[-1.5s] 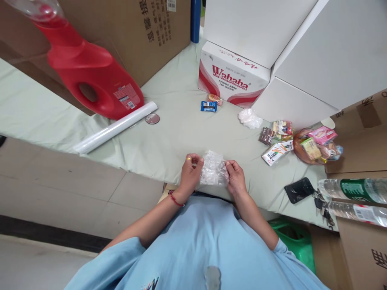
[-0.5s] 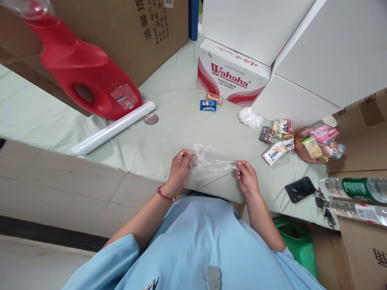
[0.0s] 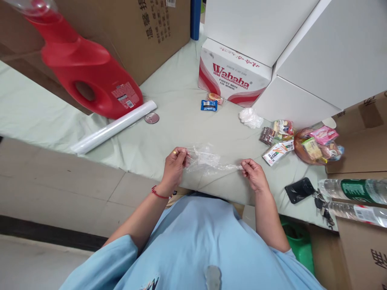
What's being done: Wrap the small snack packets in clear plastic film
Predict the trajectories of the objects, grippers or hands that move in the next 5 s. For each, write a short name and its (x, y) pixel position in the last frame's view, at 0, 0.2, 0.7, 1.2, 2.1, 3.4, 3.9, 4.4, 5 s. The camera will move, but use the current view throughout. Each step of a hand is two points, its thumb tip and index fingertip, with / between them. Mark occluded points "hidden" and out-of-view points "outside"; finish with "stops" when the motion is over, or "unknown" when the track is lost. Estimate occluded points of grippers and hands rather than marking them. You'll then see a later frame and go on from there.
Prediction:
clear plastic film sheet: (210, 162) (211, 162) (202, 161) (218, 160) (212, 164) (219, 165) (214, 161) (219, 164) (216, 151)
left hand: (187, 148)/(186, 154) (187, 149)/(189, 155) (176, 147)/(179, 153) (195, 176)/(201, 169) (199, 169)/(199, 152) (207, 162)/(205, 168) (191, 165)/(191, 147) (206, 150)/(204, 155) (186, 146)/(186, 150)
right hand: (242, 162)/(242, 163) (245, 159)/(245, 160) (225, 157)/(224, 156) (247, 164)/(247, 165) (224, 164)/(220, 161) (213, 177)/(224, 158) (222, 167)/(222, 167) (232, 168)/(233, 169) (239, 171)/(241, 173)

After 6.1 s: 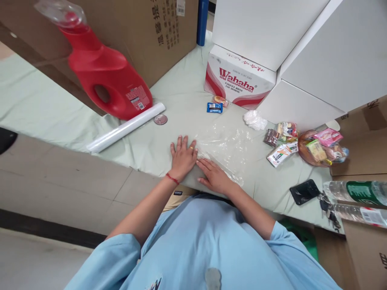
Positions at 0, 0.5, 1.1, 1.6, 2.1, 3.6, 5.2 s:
clear plastic film sheet: (224, 153) (230, 154) (220, 153) (215, 154) (218, 155) stops
small pink-orange snack packet: (221, 101) (221, 101) (221, 101) (221, 101) (221, 101) (221, 101) (244, 135)
left hand: (196, 150)/(196, 142) (212, 149)/(217, 143) (208, 149)/(209, 136) (192, 161)/(199, 146) (195, 151)/(199, 149) (200, 147)/(201, 138) (201, 149)/(201, 138)
right hand: (198, 180)/(193, 164) (198, 184)/(194, 170) (223, 165)/(218, 158) (226, 162)/(222, 154) (196, 169)/(201, 175) (178, 189)/(176, 179) (254, 132)/(255, 138)

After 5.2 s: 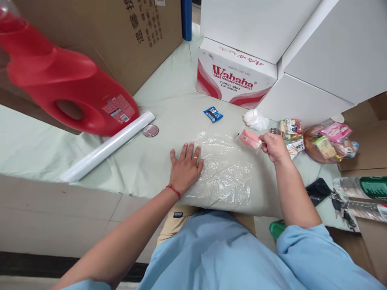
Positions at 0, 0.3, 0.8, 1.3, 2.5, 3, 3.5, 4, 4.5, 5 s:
clear plastic film sheet: (221, 168) (223, 172) (219, 174) (219, 174) (220, 168) (219, 154) (223, 155) (222, 156) (219, 161) (219, 163)
small pink-orange snack packet: (250, 140) (222, 167) (224, 164) (216, 161) (219, 162) (219, 162) (220, 162) (221, 162) (217, 160) (217, 162)
left hand: (202, 160)/(201, 146) (202, 159)/(201, 146) (202, 159)/(201, 146) (202, 159)/(201, 146) (184, 184)/(186, 185) (192, 147)/(192, 144) (213, 174)/(222, 167) (216, 170)/(223, 162) (207, 173)/(217, 166) (207, 158)/(203, 155)
right hand: (259, 136)/(261, 141) (231, 159)/(232, 165) (226, 169)/(220, 158) (220, 164)/(216, 156) (244, 195)/(238, 195) (245, 159)/(243, 160) (236, 138)/(235, 132) (225, 140)/(223, 140) (224, 170)/(218, 168) (218, 175)/(211, 166)

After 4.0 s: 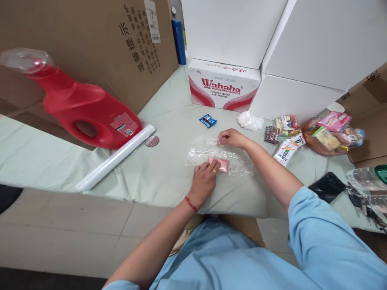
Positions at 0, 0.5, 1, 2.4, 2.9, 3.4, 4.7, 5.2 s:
clear plastic film sheet: (218, 158) (215, 163) (215, 165) (208, 162) (274, 153) hidden (264, 149) (264, 149)
small pink-orange snack packet: (219, 164) (215, 163) (215, 164) (209, 163) (274, 153) hidden (264, 149) (264, 149)
left hand: (214, 172)/(220, 164) (205, 175)/(214, 168) (203, 161)/(200, 159) (204, 183)/(209, 177) (207, 184)/(211, 183) (209, 185)/(213, 183) (208, 186)/(212, 184) (208, 187)/(213, 187)
right hand: (219, 142)/(218, 142) (221, 171)/(215, 170) (216, 177)/(209, 169) (200, 165)/(208, 159) (280, 150)/(279, 147) unknown

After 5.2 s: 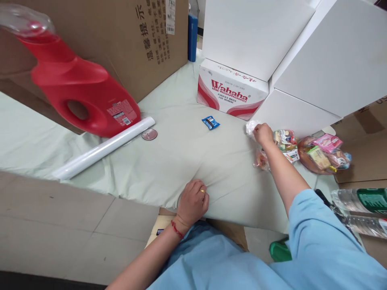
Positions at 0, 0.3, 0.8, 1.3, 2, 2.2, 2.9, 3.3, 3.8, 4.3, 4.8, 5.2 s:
clear plastic film sheet: (252, 129) (258, 134) (230, 177) (233, 182) (223, 185) (235, 182) (256, 185) (224, 187) (219, 191) (218, 192) (221, 189) (223, 190)
crumpled whitish plastic film piece: hidden hidden (230, 174) (233, 178) (219, 183) (213, 182) (245, 134) stops
left hand: (203, 192)/(208, 192) (204, 192)/(209, 193) (211, 194)/(207, 180) (206, 184)/(207, 186) (215, 185)/(210, 190) (208, 184)/(203, 189) (231, 181)/(228, 168) (215, 191)/(216, 190) (204, 178)/(202, 187) (202, 181)/(198, 181) (227, 202)/(219, 195) (218, 193)/(213, 193)
right hand: (255, 131)/(254, 131) (268, 131)/(266, 130) (238, 178)/(242, 176) (242, 179)/(246, 176) (234, 184)/(236, 183) (245, 183)/(247, 180) (259, 191)/(259, 185) (232, 189)/(232, 190) (238, 189)/(238, 189) (234, 190)/(235, 193) (228, 200)/(228, 191) (231, 197)/(231, 189)

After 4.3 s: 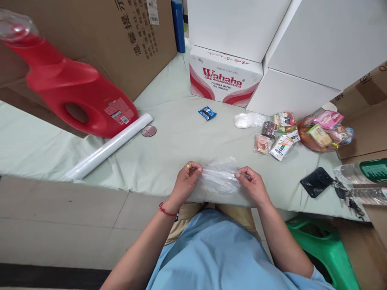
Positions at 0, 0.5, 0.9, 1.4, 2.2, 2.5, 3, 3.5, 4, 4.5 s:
clear plastic film sheet: (220, 177) (222, 172) (224, 174) (212, 154) (246, 160) (249, 169) (239, 166) (216, 173) (207, 169) (195, 182)
left hand: (203, 168)/(199, 169) (229, 184)/(221, 179) (219, 177)/(215, 179) (190, 158)/(183, 161) (243, 182)/(239, 169) (228, 171)/(229, 172) (220, 183)/(220, 167) (202, 172)/(204, 171) (198, 188)/(198, 178) (185, 168)/(187, 173)
right hand: (235, 173)/(237, 177) (229, 182)/(229, 175) (232, 180)/(232, 173) (247, 176)/(244, 172) (240, 180)/(237, 175) (238, 179)/(237, 179) (234, 183)/(233, 185) (217, 190)/(213, 188) (207, 184)/(206, 167) (218, 171)/(217, 171)

